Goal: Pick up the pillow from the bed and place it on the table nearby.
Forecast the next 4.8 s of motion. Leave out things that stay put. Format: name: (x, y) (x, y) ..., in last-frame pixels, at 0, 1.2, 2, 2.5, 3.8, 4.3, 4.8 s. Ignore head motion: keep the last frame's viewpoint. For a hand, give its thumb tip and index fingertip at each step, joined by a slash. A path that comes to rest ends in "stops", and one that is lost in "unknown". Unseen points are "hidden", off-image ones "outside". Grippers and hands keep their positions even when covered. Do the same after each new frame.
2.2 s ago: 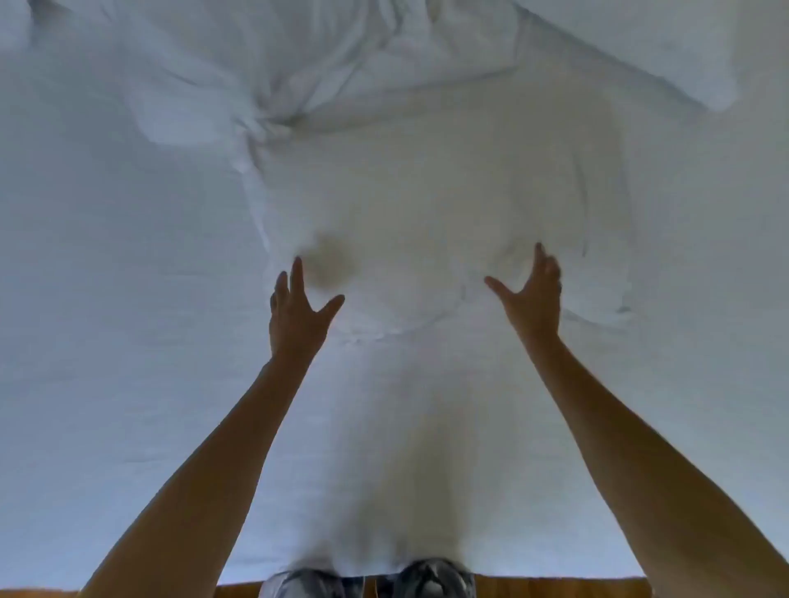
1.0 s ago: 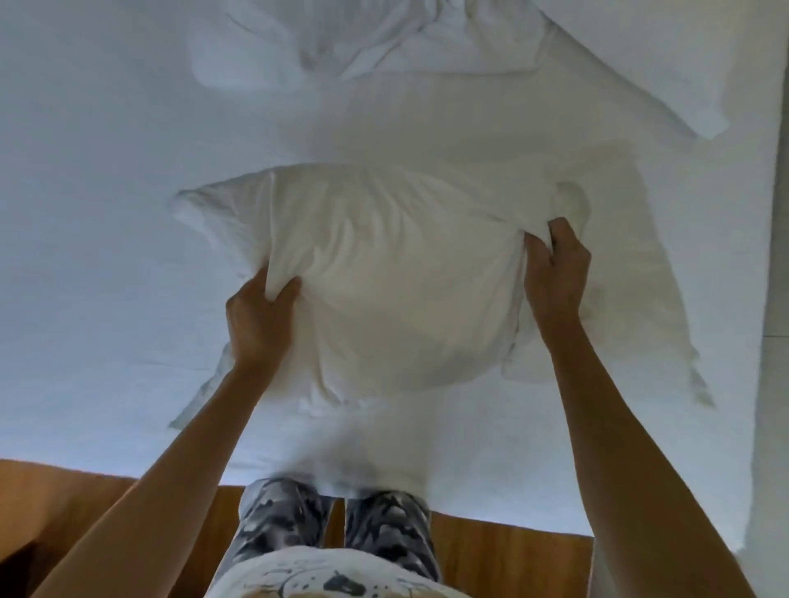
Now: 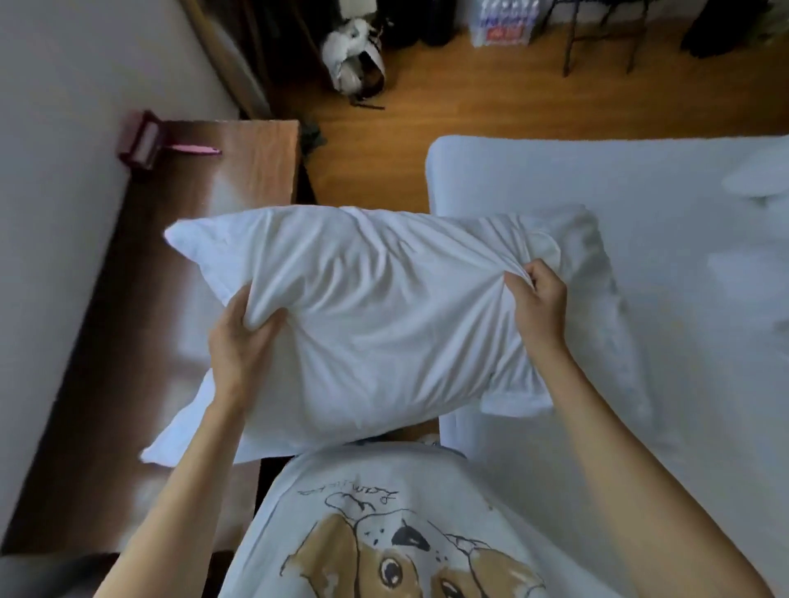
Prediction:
white pillow: (394, 327) (57, 460) (70, 448) (66, 377) hidden hidden hidden
left hand: (280, 310)/(262, 275) (86, 596)/outside (99, 466)/(70, 477) (176, 302)/(172, 295) outside outside outside
right hand: (508, 278)/(523, 296) (19, 385)/(26, 377) (126, 358)/(122, 338) (236, 241)/(247, 228) outside/(396, 2) outside outside

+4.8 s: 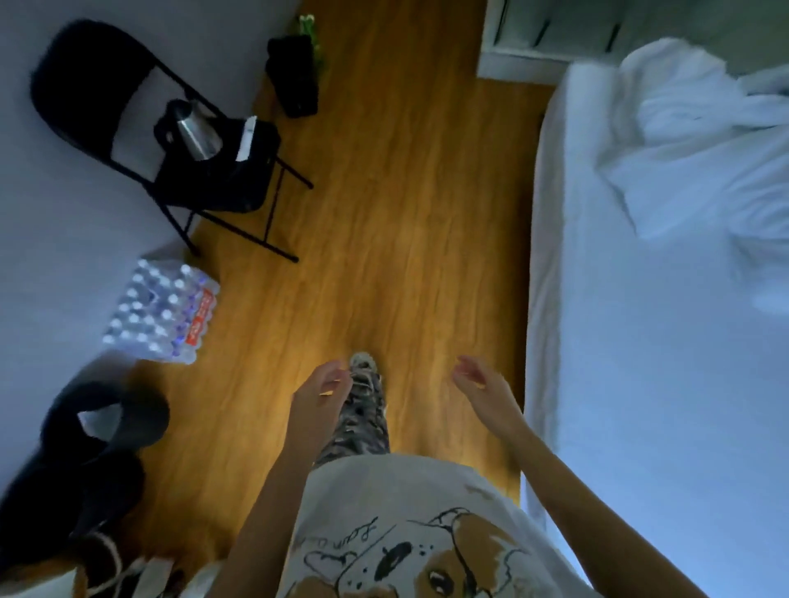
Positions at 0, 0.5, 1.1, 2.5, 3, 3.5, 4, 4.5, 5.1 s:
left hand: (347, 376)/(347, 361) (390, 169)/(396, 157) (453, 7)/(454, 8) outside outside outside outside outside outside
right hand: (451, 371)/(454, 358) (457, 192)/(464, 189) (524, 1)/(527, 2) outside outside outside outside outside outside

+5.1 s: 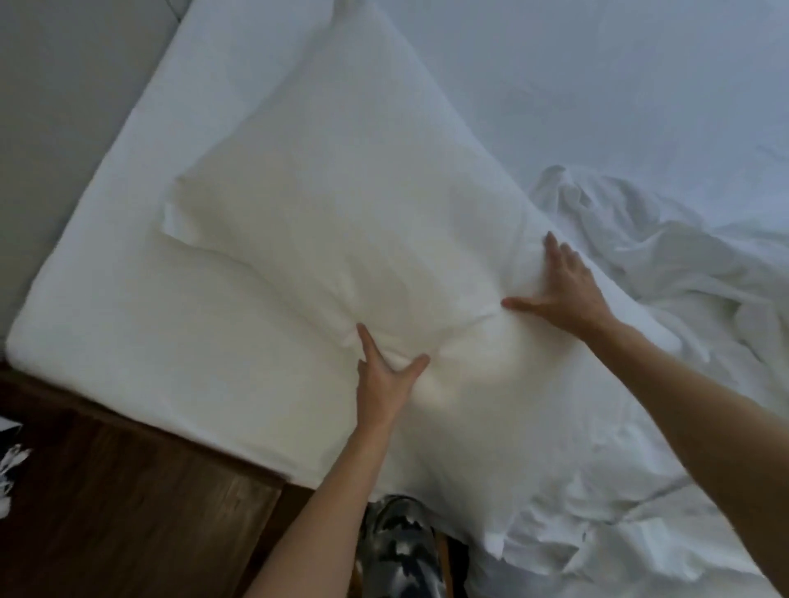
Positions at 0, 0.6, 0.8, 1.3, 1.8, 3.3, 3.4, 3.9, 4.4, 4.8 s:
white pillow: (413, 253) (425, 302) (489, 448) outside outside outside outside outside outside outside
left hand: (428, 354)/(358, 324) (396, 349)/(341, 303) (416, 420)/(361, 345) outside outside outside outside outside outside outside
right hand: (502, 300)/(550, 234) (524, 290)/(527, 289) (608, 397)/(618, 418) outside outside outside outside outside outside outside

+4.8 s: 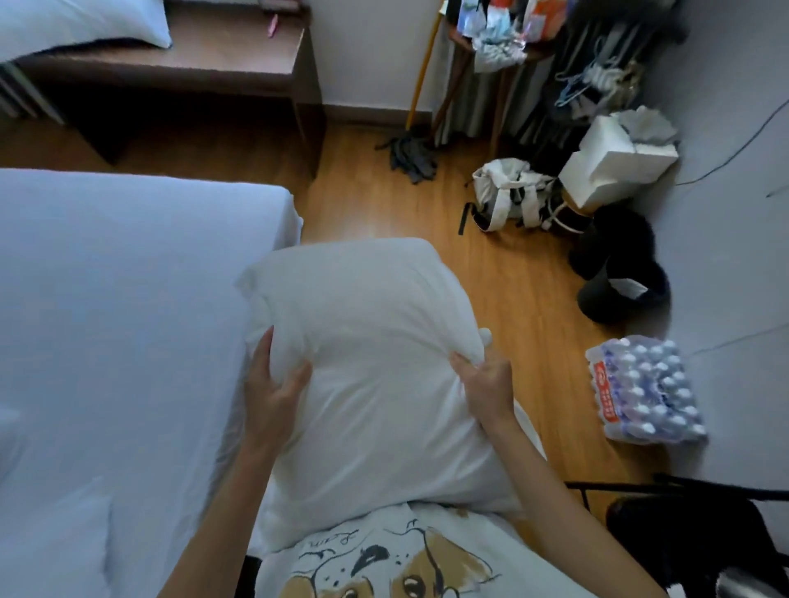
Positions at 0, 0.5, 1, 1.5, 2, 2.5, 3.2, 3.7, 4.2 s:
white pillow: (376, 382) (343, 172) (308, 81) (264, 14) outside outside outside outside outside
left hand: (306, 360)/(276, 327) (297, 143)/(276, 128) (257, 69)/(233, 65) (220, 23)/(195, 18) outside outside outside outside outside
right hand: (454, 353)/(464, 362) (406, 165)/(409, 173) (347, 62)/(356, 75) (296, 2)/(307, 15) outside outside outside outside outside

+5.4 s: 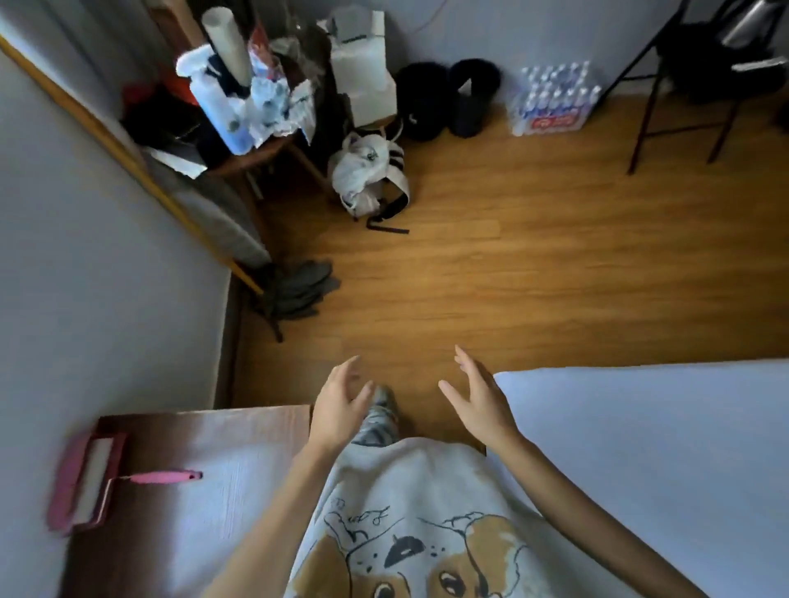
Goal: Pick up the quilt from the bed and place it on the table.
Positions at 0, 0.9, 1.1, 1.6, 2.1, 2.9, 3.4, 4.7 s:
left hand: (370, 381)/(361, 359) (588, 145)/(595, 139) (672, 115)/(674, 113) outside outside outside outside outside
right hand: (442, 382)/(456, 345) (635, 175)/(651, 180) (712, 148)/(725, 152) outside outside outside outside outside

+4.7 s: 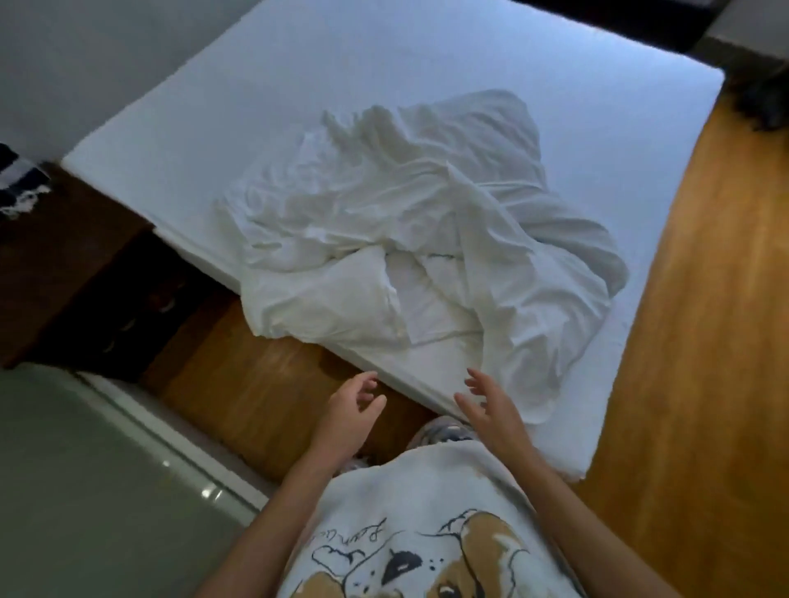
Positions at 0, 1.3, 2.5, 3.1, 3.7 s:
white quilt: (432, 240) (454, 244) (356, 161) (347, 172) (351, 178)
left hand: (380, 394)/(376, 373) (479, 229)/(490, 194) (205, 144)/(191, 143) (288, 165)/(309, 139) (246, 185)/(258, 170)
right hand: (454, 393)/(466, 369) (557, 296)/(585, 322) (245, 102)/(263, 100) (217, 180)/(228, 178) (373, 113)/(424, 104)

